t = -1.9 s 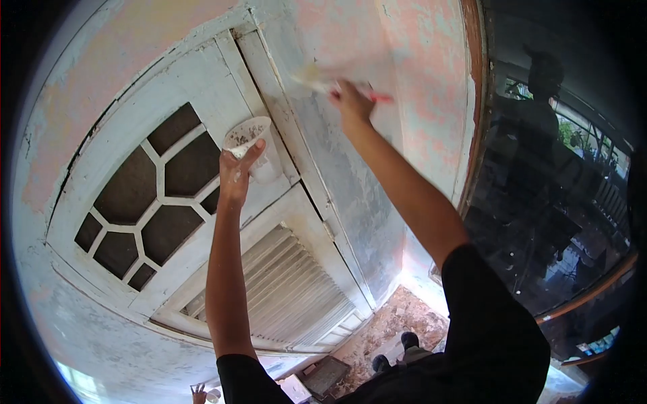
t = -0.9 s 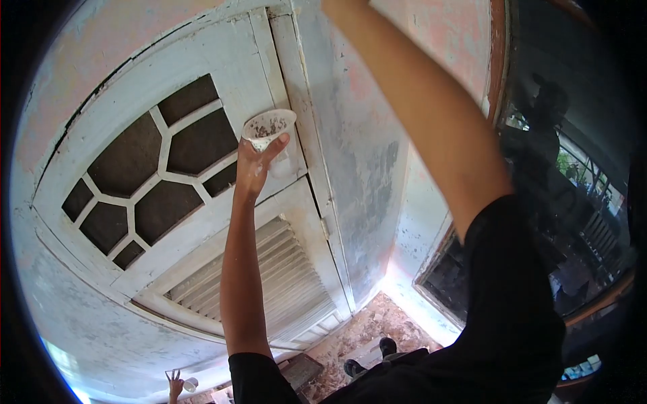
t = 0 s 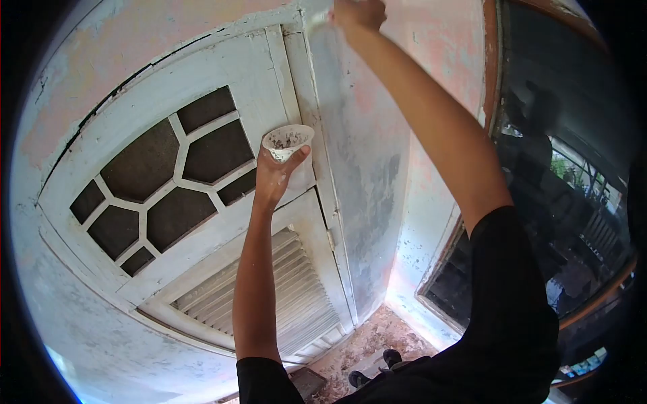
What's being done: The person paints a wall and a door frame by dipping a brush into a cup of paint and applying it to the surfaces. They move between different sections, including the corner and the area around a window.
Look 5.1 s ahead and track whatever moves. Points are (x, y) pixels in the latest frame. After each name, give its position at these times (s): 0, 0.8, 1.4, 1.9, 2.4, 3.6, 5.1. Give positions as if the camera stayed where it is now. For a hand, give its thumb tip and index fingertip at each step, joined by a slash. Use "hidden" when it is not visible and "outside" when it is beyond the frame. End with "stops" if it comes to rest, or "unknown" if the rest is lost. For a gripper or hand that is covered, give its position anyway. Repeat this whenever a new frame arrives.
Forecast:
red-handled paintbrush: (332, 17) (338, 35) (373, 85) (352, 102) (375, 54) (367, 100) (365, 231)
white plastic paint cup: (288, 147) (291, 148) (293, 148) (280, 95) (285, 99) (281, 103) hidden
left hand: (310, 148)/(290, 137) (312, 149)/(291, 138) (311, 146)/(293, 138) (287, 83)/(280, 82) (288, 78)/(285, 78) (288, 84)/(276, 79) (312, 90)/(284, 88)
right hand: outside/(355, 4) (327, 37)/(337, 33) (362, 87)/(368, 84) (355, 109)/(362, 108) (368, 56)/(362, 51) (360, 106)/(356, 99) (374, 242)/(365, 235)

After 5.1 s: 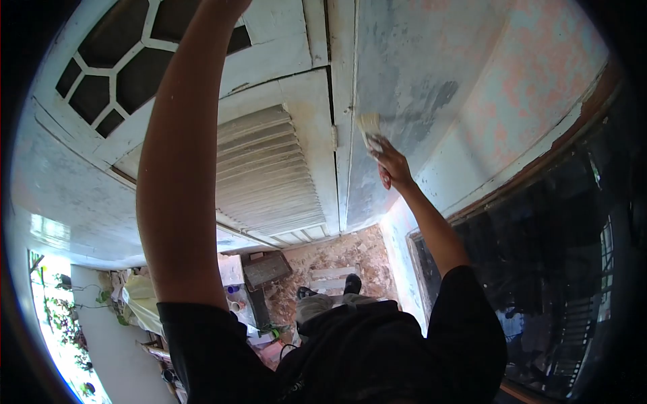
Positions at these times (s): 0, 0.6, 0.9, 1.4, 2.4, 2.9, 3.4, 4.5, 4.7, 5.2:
red-handled paintbrush: (376, 147) (424, 175) (367, 202) (396, 187) (432, 90) outside (436, 46) (414, 99) (410, 107) (432, 94)
white plastic paint cup: hidden (341, 199) (347, 213) (342, 211) (343, 238) (337, 249) (325, 255) (312, 265) (310, 266) (321, 267)
left hand: outside (362, 217)/(332, 173) (366, 225)/(341, 190) (364, 224)/(335, 190) (362, 252)/(335, 223) (357, 260)/(329, 234) (344, 265)/(316, 242) unknown
right hand: (380, 165)/(373, 151) (416, 177)/(416, 166) (358, 215)/(364, 207) (407, 176)/(403, 182) (432, 84)/(440, 86) outside (445, 36)/(453, 39) unknown

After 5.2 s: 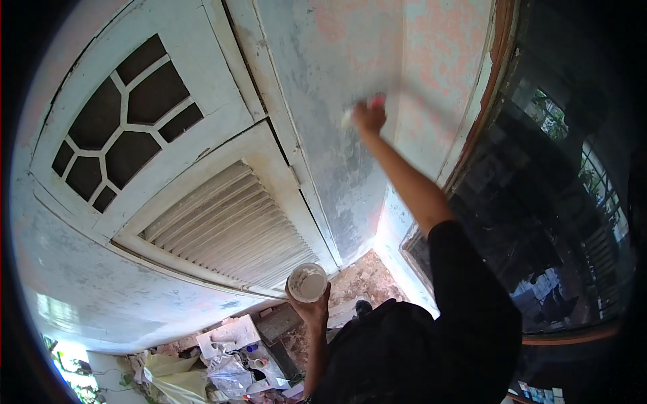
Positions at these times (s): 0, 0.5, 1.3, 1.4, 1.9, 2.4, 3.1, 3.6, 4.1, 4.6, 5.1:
red-handled paintbrush: (362, 110) (353, 149) (328, 254) (323, 264) (320, 253) (335, 202) (350, 183) outside (378, 113) (373, 112) (368, 110)
white plastic paint cup: (307, 284) (306, 278) (303, 269) (305, 270) (307, 267) (307, 246) (311, 198) (301, 247) (287, 272) (285, 275) (297, 276)

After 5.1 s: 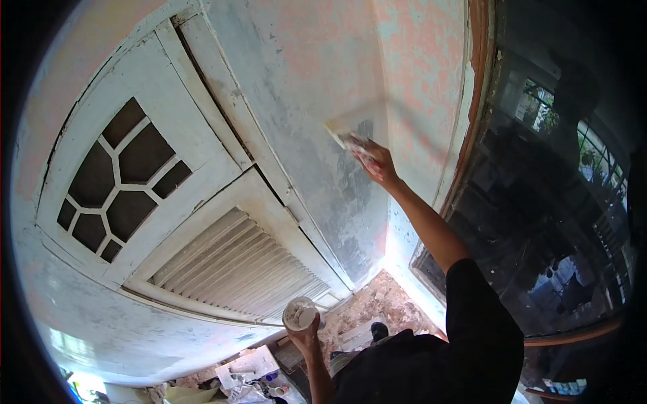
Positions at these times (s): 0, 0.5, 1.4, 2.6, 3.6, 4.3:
red-handled paintbrush: (353, 144) (407, 242) hidden outside hidden (362, 224)
white plastic paint cup: (300, 315) (310, 319) (301, 316) (301, 319) hidden (312, 299)
right hand: (358, 150)/(351, 139) (407, 234)/(409, 241) outside outside unknown

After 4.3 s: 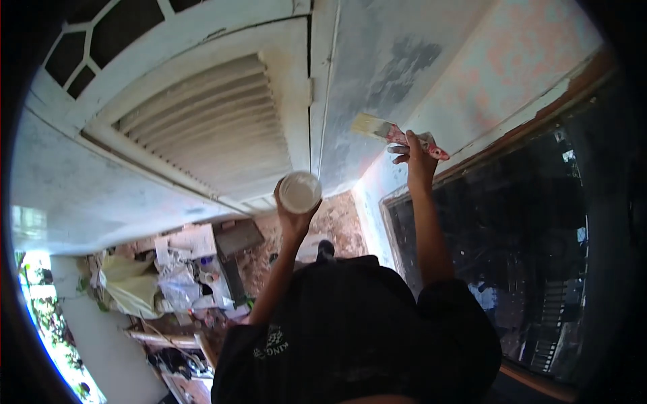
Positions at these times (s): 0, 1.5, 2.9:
red-handled paintbrush: (396, 135) (349, 197) hidden
white plastic paint cup: (300, 193) (321, 197) (310, 199)
left hand: (319, 200)/(285, 179) (334, 206)/(309, 180) (333, 210)/(299, 184)
right hand: (410, 133)/(411, 137) (345, 192)/(355, 198) unknown

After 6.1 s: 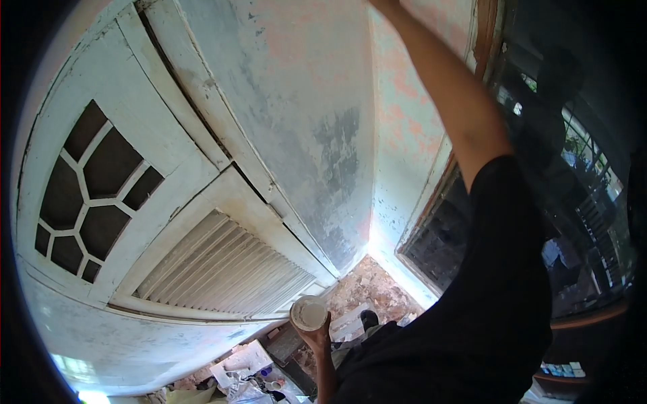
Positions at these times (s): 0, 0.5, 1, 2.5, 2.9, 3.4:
red-handled paintbrush: hidden (377, 83) hidden (325, 284) (358, 253) outside
white plastic paint cup: hidden (305, 313) hidden (311, 290) (309, 272) (305, 293)

